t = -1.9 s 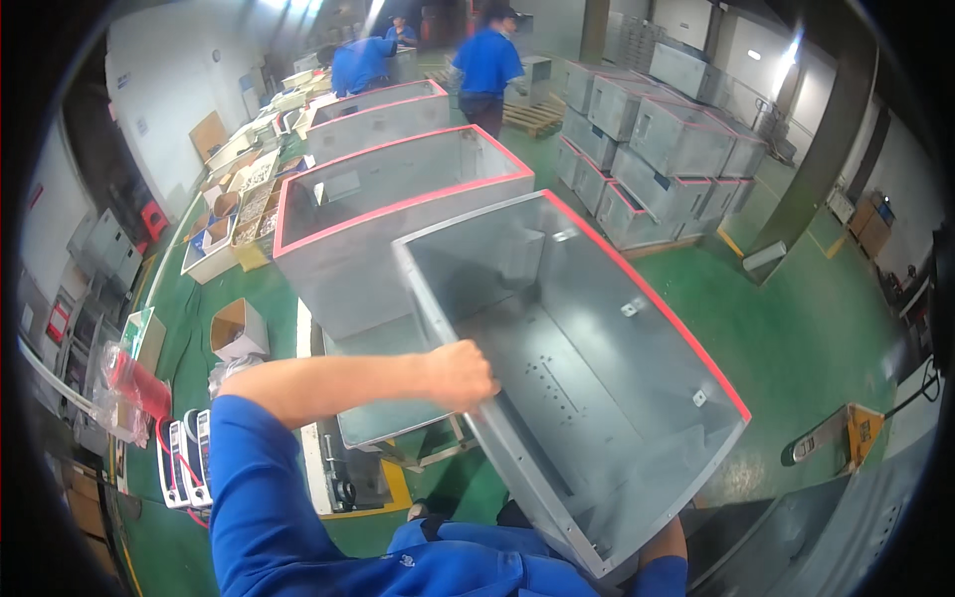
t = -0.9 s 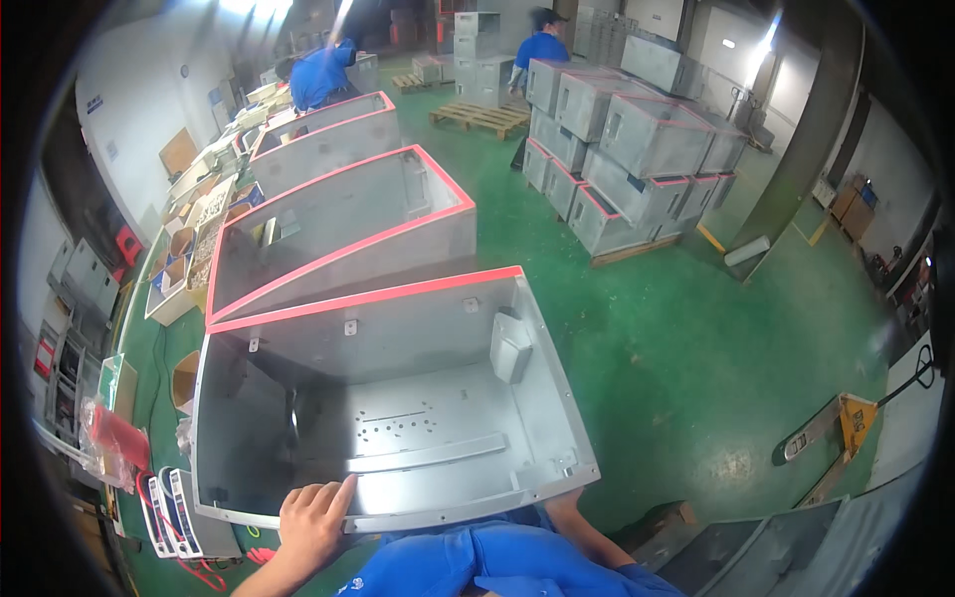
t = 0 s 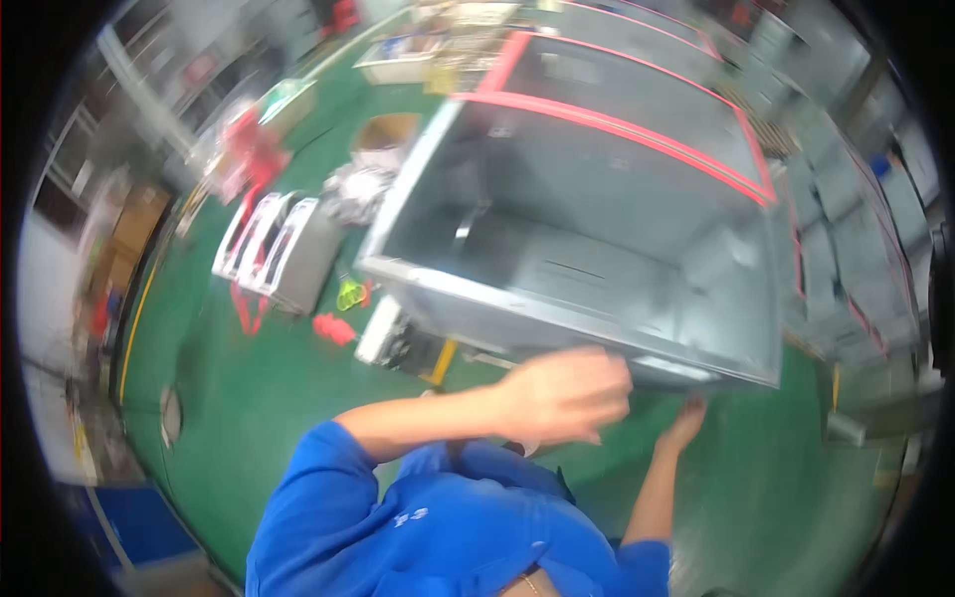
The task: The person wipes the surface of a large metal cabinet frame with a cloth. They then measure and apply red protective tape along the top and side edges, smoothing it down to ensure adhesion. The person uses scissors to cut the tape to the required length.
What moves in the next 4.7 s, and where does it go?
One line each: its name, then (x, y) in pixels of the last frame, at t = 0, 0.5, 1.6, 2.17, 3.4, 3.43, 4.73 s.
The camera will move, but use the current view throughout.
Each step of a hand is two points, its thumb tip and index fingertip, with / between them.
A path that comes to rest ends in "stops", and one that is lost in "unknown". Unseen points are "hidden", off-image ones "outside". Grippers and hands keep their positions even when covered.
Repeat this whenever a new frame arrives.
long red tape strip: (248, 310) (248, 310) (309, 415) hidden (409, 453) (401, 449) (452, 414)
left hand: (588, 438)/(619, 406) (286, 324)/(290, 324) (303, 405)/(307, 403) (438, 472)/(447, 463) (409, 439)/(419, 439) (408, 433)/(419, 433) (347, 352)/(347, 346)
right hand: (699, 402)/(695, 391) (480, 441)/(478, 430) (325, 404)/(321, 376) (447, 486)/(455, 483) (423, 497)/(433, 493) (423, 496)/(433, 493) (577, 480)/(584, 478)

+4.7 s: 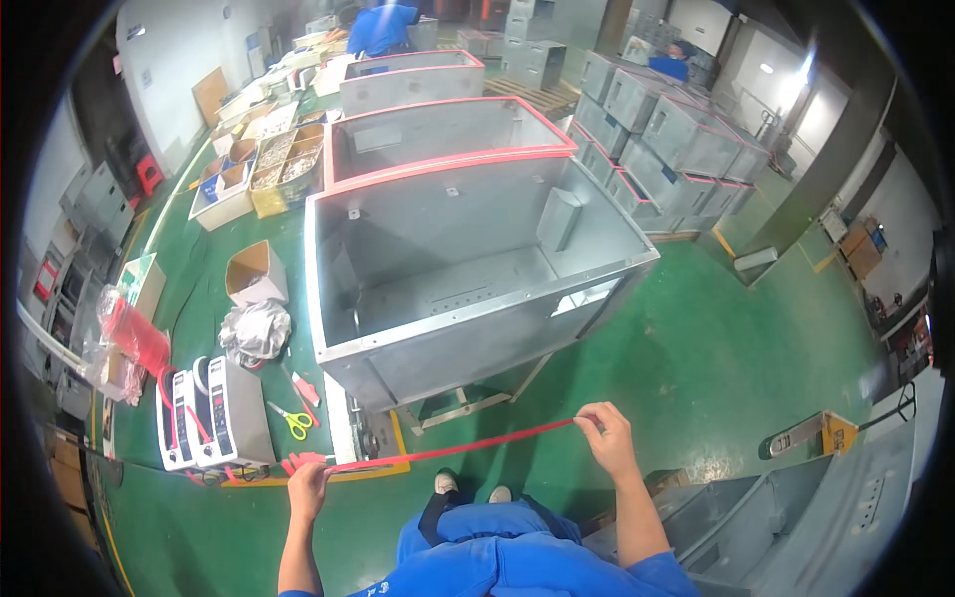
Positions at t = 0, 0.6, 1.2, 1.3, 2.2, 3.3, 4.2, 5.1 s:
long red tape strip: (452, 449) (448, 424) (521, 458) (525, 445) (596, 395) (558, 359) (526, 300) (538, 265)
left hand: (330, 471)/(326, 466) (284, 433)/(282, 430) (567, 423)/(578, 412) (637, 418)/(648, 409) (688, 356)/(694, 347) (531, 347)/(532, 330) (330, 339)/(325, 337) (264, 308)/(263, 304)
right hand: (580, 419)/(584, 414) (602, 401)/(607, 399) (446, 449)/(442, 451) (445, 450)/(439, 454) (503, 435)/(495, 443) (559, 359)/(559, 356) (691, 263)/(691, 268) (670, 241)/(668, 244)

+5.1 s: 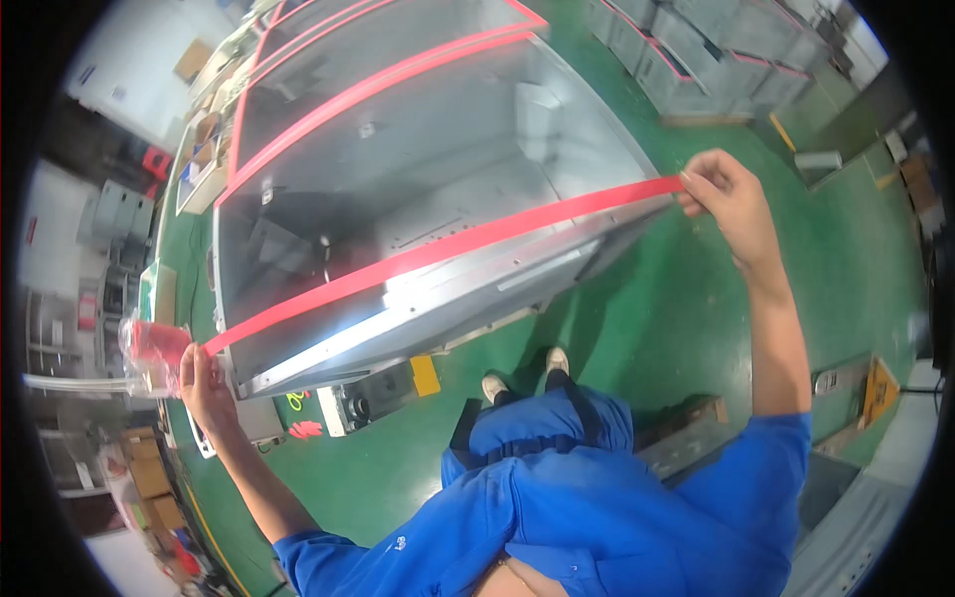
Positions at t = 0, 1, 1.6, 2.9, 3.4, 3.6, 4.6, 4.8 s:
long red tape strip: (440, 249) (463, 274) (467, 272) (463, 274) (463, 281) (464, 284) (435, 296) (445, 297)
left hand: (197, 349)/(197, 344) (218, 382)/(222, 383) (219, 382)/(219, 383) (218, 384)/(218, 382) (220, 388)/(220, 385) (222, 391)/(221, 387) (205, 404)/(210, 414) (224, 400)/(225, 405)
right hand: (688, 175)/(687, 178) (661, 184)/(661, 184) (661, 190)/(662, 190) (662, 190)/(662, 189) (668, 183)/(662, 178) stops

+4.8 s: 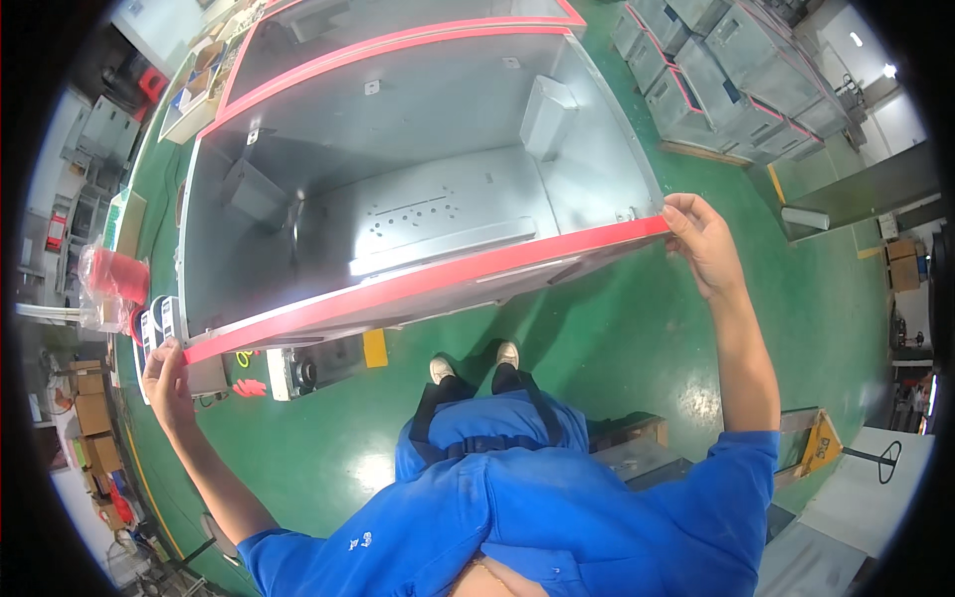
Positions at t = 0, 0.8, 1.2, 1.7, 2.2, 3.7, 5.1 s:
long red tape strip: (424, 279) (421, 277) (416, 278) (394, 285) (396, 283) (357, 292) (311, 303)
left hand: (172, 348)/(173, 353) (177, 336)/(177, 338) (180, 337)/(180, 339) (183, 338)/(184, 340) (181, 333)/(181, 335) (192, 334)/(191, 339) (197, 329)/(197, 333)
right hand: (668, 211)/(663, 206) (671, 210)/(667, 205) (672, 210)/(668, 206) (658, 225)/(668, 200) (639, 248)/(642, 211) (495, 289)/(474, 245) (325, 338)/(281, 301)

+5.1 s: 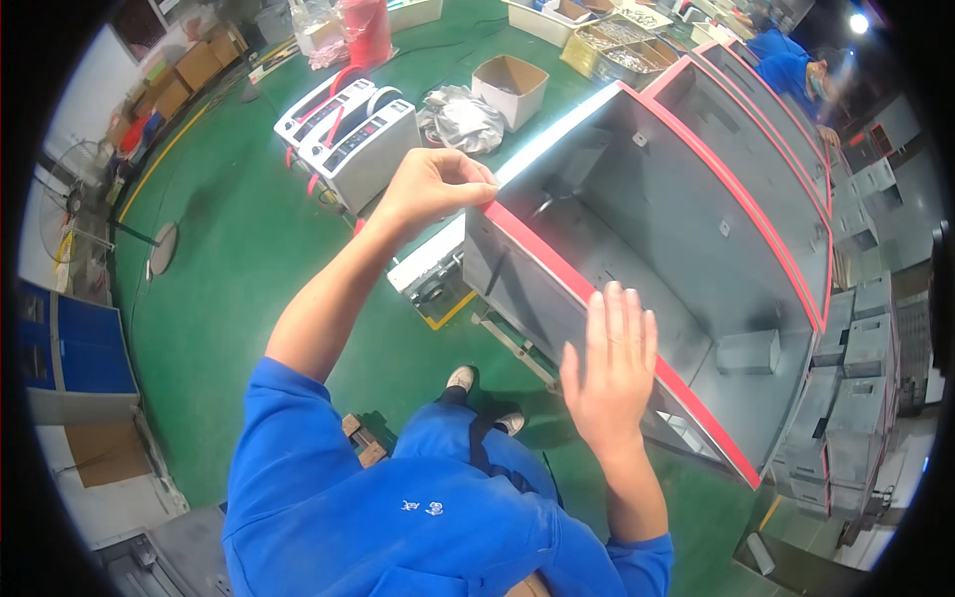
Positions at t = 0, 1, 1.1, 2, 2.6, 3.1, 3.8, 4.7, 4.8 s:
grey metal cabinet frame: (649, 276) (649, 276) (649, 276) (649, 276) (649, 276) (656, 312) (647, 291) (635, 292) (635, 293)
long red tape strip: (630, 331) (623, 329) (623, 329) (615, 328) (677, 389) (645, 400) (633, 356) (637, 377) (637, 377)
left hand: (490, 194)/(481, 194) (495, 196)/(486, 196) (495, 197)/(486, 196) (442, 213)/(447, 204) (465, 206)/(488, 191) (498, 211)/(512, 197) (441, 226)/(535, 175) (480, 206)/(544, 219) (480, 211)/(544, 223)
right hand: (587, 348)/(611, 300) (584, 343)/(602, 295) (584, 343)/(602, 295) (527, 305)/(542, 250) (607, 364)/(635, 330) (735, 497)/(759, 489) (507, 281)/(542, 257) (743, 494)/(749, 486) (745, 494)/(751, 485)

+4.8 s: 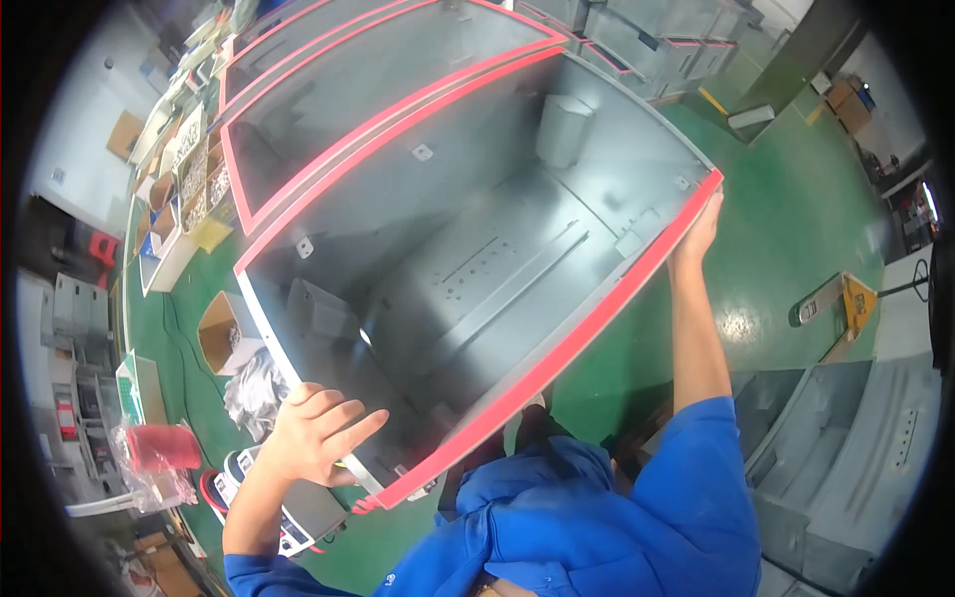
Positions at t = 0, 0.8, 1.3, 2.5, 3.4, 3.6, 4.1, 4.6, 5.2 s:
short red tape strip: hidden (308, 565) (315, 549) (355, 559) (401, 573) (370, 558) (284, 454) (312, 426) (318, 411)
left hand: (363, 471)/(380, 415) (366, 525)/(343, 524) (324, 542)/(321, 539) (389, 558)/(388, 556) (331, 509)/(327, 501) (270, 464)/(267, 453) (208, 312)/(208, 295) (241, 251)/(249, 244) (248, 247)/(258, 238)
right hand: (720, 192)/(709, 174) (601, 326)/(592, 320) (515, 471)/(511, 462) (366, 549)/(352, 537) (524, 543)/(527, 534) (528, 529)/(532, 522) (477, 499)/(486, 482) (451, 499)/(465, 498) (451, 488)/(465, 485)

